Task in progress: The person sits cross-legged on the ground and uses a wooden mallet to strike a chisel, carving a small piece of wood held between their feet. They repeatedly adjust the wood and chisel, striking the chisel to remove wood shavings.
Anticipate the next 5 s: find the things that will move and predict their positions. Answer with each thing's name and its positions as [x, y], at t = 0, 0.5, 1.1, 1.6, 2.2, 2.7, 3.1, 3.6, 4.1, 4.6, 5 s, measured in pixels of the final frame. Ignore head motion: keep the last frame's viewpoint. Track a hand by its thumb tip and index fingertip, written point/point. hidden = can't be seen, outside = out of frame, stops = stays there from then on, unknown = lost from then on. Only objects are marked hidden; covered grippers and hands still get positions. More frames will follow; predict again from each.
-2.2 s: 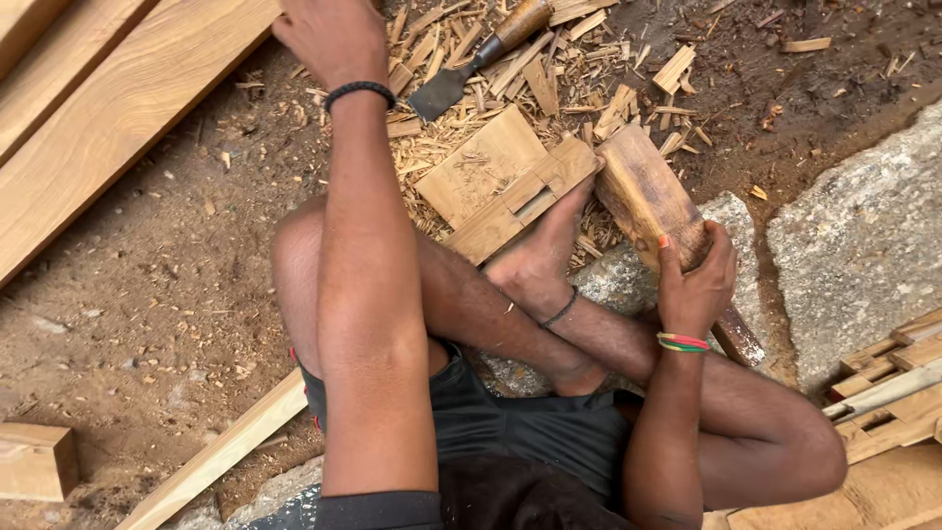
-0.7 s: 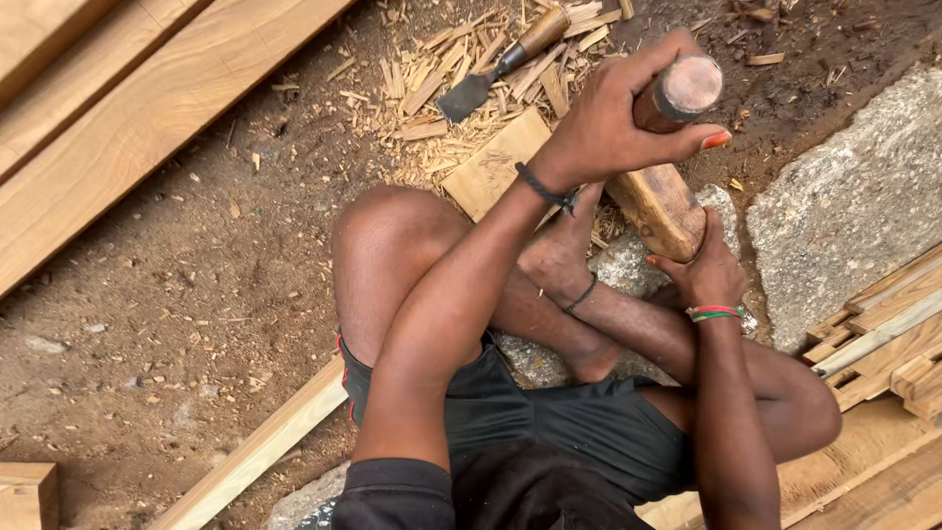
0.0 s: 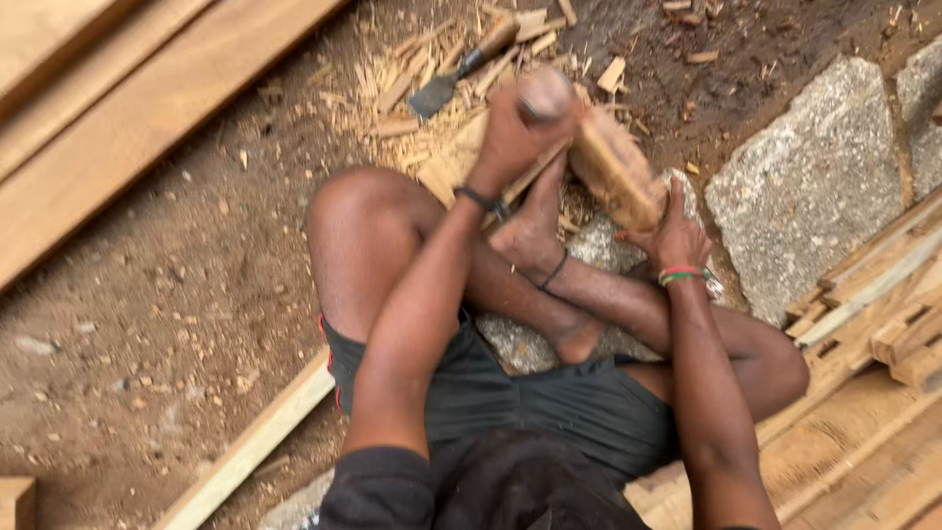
wooden mallet with rectangular head: [630, 188] [824, 134] [897, 153] [763, 192] [927, 258] [929, 253] [733, 220] [726, 218] [681, 228] [673, 215] [664, 212]
narrow chisel with green band: [540, 106] [512, 97] [565, 137] [596, 159] [586, 190] [589, 173] [579, 173] [568, 173] [542, 199] [465, 116] [529, 90]
left hand: [583, 108]/[572, 91] [554, 89]/[542, 84] [610, 139]/[593, 115] [626, 178]/[616, 147] [613, 202]/[604, 178] [623, 186]/[608, 153] [618, 200]/[606, 155] [591, 190]/[578, 163] [561, 224]/[560, 200] [518, 124]/[491, 105] [556, 123]/[552, 50]
right hand: [619, 240]/[679, 179] [731, 203]/[773, 171] [740, 235]/[864, 203] [731, 267]/[889, 216] [831, 297]/outside [792, 293]/[931, 298] [752, 278]/[905, 256] [716, 279]/[854, 259] [648, 294]/[731, 248] [634, 278]/[682, 240] [637, 279]/[672, 244]

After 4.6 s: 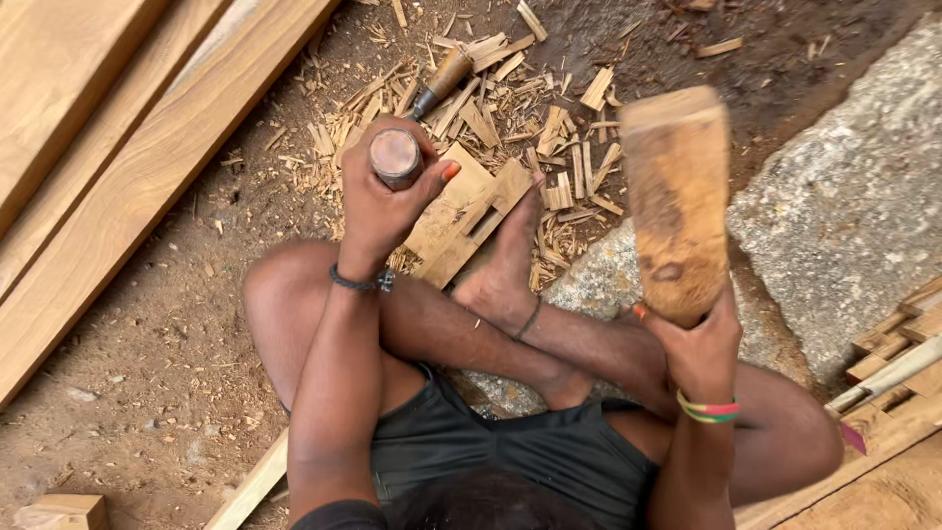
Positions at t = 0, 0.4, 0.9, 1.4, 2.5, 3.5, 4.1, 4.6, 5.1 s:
wooden mallet with rectangular head: [680, 228] [672, 227] [684, 226] [752, 222] [904, 306] [668, 311] [775, 345] [634, 279] [637, 234]
narrow chisel with green band: [396, 162] [461, 97] [489, 123] [545, 225] [603, 274] [565, 332] [544, 342] [529, 312] [515, 286]
left hand: [453, 162]/[426, 145] [497, 154]/[479, 78] [527, 151]/[485, 99] [568, 226]/[561, 200] [603, 248]/[596, 234] [585, 291]/[568, 269] [562, 300]/[571, 272] [540, 301]/[561, 251] [528, 266]/[531, 239]
right hand: [635, 304]/[694, 257] [637, 306]/[682, 262] [642, 304]/[690, 260] [678, 303]/[750, 279] [765, 323]/[853, 335] [650, 369]/[770, 365] [674, 365]/[769, 374] [701, 362]/[745, 313] [663, 315]/[737, 259]

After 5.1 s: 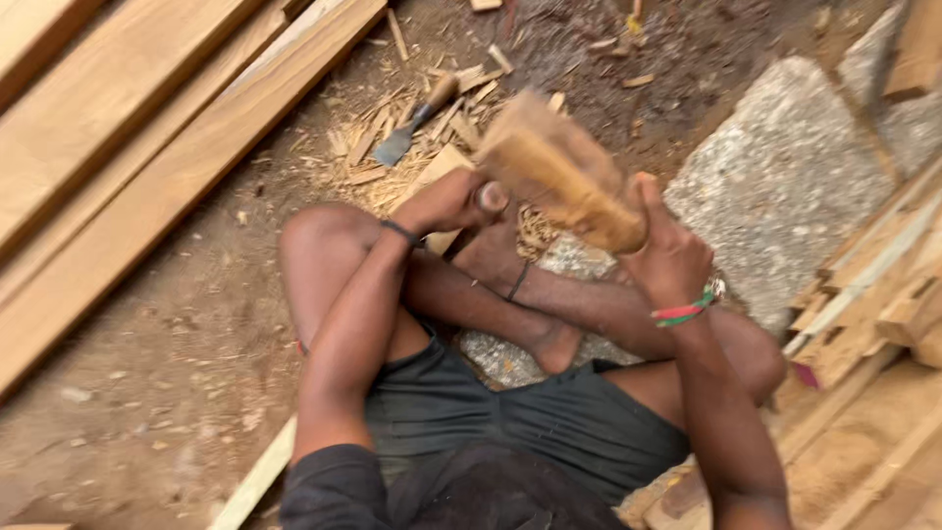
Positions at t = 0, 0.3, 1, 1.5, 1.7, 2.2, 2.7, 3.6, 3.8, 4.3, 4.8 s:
wooden mallet with rectangular head: [577, 184] [608, 156] [582, 165] [581, 160] [579, 166] [551, 136] stops
narrow chisel with green band: [487, 202] [490, 178] [350, 81] [333, 142] stops
wide chisel with wooden handle: [418, 119] [418, 119] [418, 119] [437, 92] [439, 91] [515, 142] [590, 207] [555, 190] [548, 189] [535, 179] [542, 197]
left hand: [497, 224]/[497, 203] [523, 190]/[508, 174] [356, 113]/[339, 100] [443, 111]/[429, 82] [444, 108]/[432, 91] [553, 151]/[529, 115] [595, 191]/[587, 161] [580, 151]/[559, 159] [573, 147]/[554, 157] [571, 145]/[551, 159] [583, 171]/[566, 165]
right hand: [608, 240]/[646, 172] [622, 213]/[659, 149] [600, 215]/[625, 160] [605, 188]/[624, 168] [612, 185]/[631, 169] [598, 195]/[615, 176] [568, 222]/[576, 204] [537, 193]/[542, 182] [532, 193]/[535, 184] [519, 173]/[524, 167] [483, 168]/[488, 159]

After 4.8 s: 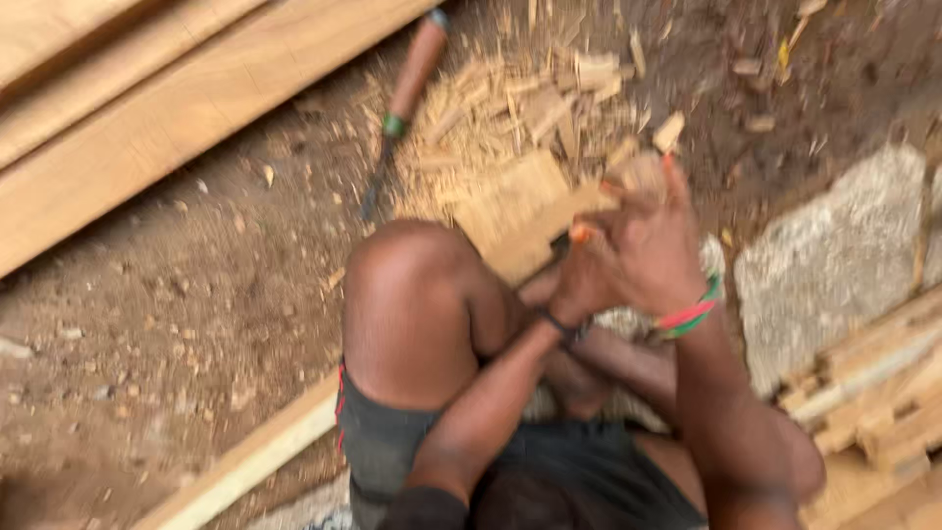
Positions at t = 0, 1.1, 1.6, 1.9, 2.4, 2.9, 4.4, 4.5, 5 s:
wide chisel with wooden handle: [592, 250] [606, 223] [598, 230] [572, 227] hidden hidden [575, 347] [575, 345] [706, 334]
pale slotted wooden rail: [319, 408] [319, 408] [319, 408] [319, 408] [319, 408] [319, 408] [199, 383] [209, 355] [190, 357]
left hand: [655, 262]/[642, 243] [644, 242]/[633, 215] [647, 248]/[630, 218] [643, 242]/[627, 215] [651, 240]/[633, 204] [650, 198]/[638, 175] [301, 307]/[251, 286] [296, 288]/[266, 273] [255, 261]/[243, 251]
right hand: [573, 232]/[578, 210] [558, 196]/[578, 184] [738, 240]/[685, 210] [588, 223]/[593, 207] [579, 190]/[601, 178] [625, 183]/[619, 154] [551, 329]/[557, 297] [546, 325]/[554, 294] [672, 315]/[668, 298]

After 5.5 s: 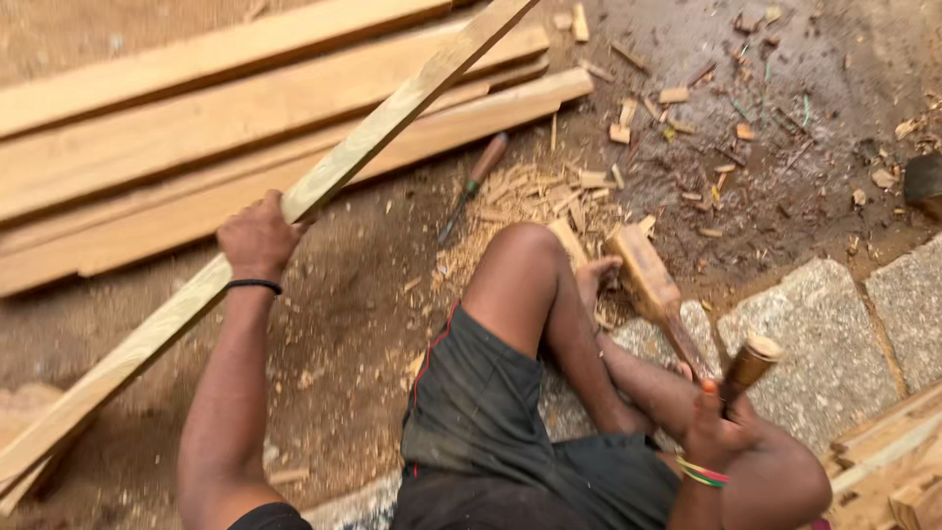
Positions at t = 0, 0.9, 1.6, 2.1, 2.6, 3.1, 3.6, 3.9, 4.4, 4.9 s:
wide chisel with wooden handle: [736, 383] [711, 374] [614, 387] [582, 404] [583, 382] [592, 441] [597, 478] [578, 412] [379, 388] [418, 398]
golden-brown slotted wooden rail: hidden hidden hidden hidden outside outside outside [739, 475] [633, 447] [626, 438]
left hand: [313, 214]/[275, 199] [488, 251]/[488, 240] [634, 421]/[636, 396] [597, 414]/[588, 413] [598, 387]/[591, 386] [610, 438]/[604, 441] [620, 497]/[615, 481] [578, 451]/[555, 439] [370, 425]/[384, 387] [426, 435]/[403, 431]
right hand: [711, 370]/[705, 386] [688, 375]/[701, 381] [606, 432]/[622, 410] outside outside outside outside [550, 515]/[547, 460] [759, 529]/outside [765, 446]/[772, 432]

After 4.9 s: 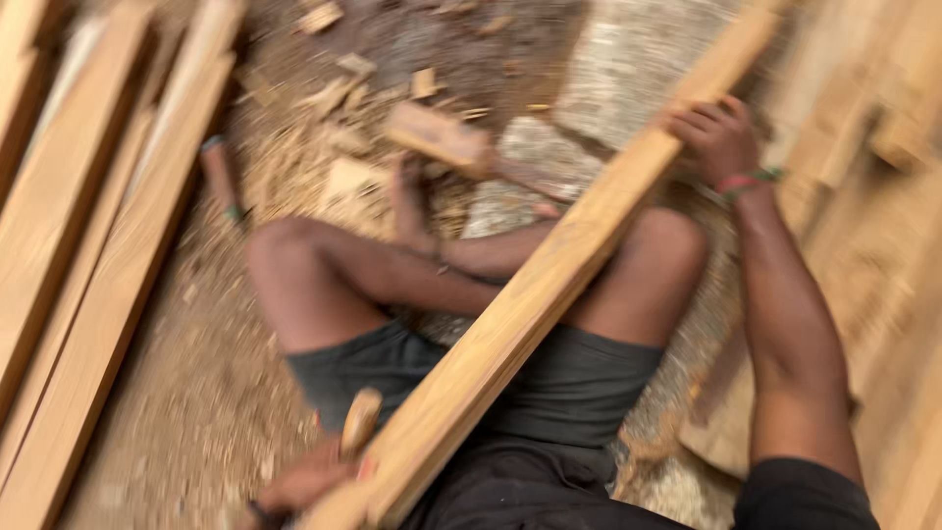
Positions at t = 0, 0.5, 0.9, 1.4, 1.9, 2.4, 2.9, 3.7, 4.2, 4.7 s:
wooden mallet with rectangular head: [464, 150] [464, 150] [464, 150] [464, 150] [464, 150] [464, 150] [464, 150] [443, 142] [440, 158] [427, 150]
wide chisel with wooden handle: [353, 434] [148, 524] outside outside [248, 505] [255, 499] [272, 507] [199, 447] [166, 404] [150, 382]
golden-brown slotted wooden rail: [552, 272] [244, 374] [117, 475] [239, 408] [251, 425] [287, 416] [281, 405] [262, 436] stops
left hand: [371, 463]/[378, 455] outside outside outside [281, 475]/[252, 470] [285, 479]/[262, 474] [299, 493]/[274, 494] [223, 444]/[205, 460] [169, 395]/[147, 408] [234, 217]/[212, 219]
right hand: [680, 142]/[671, 126] [520, 88]/[497, 61] [260, 168]/[236, 145] [256, 364]/[259, 361] [252, 416]/[229, 401] [402, 179]/[392, 145] [383, 189]/[367, 164] [462, 131]/[472, 119] [481, 158]/[500, 145] [512, 97]/[539, 51]

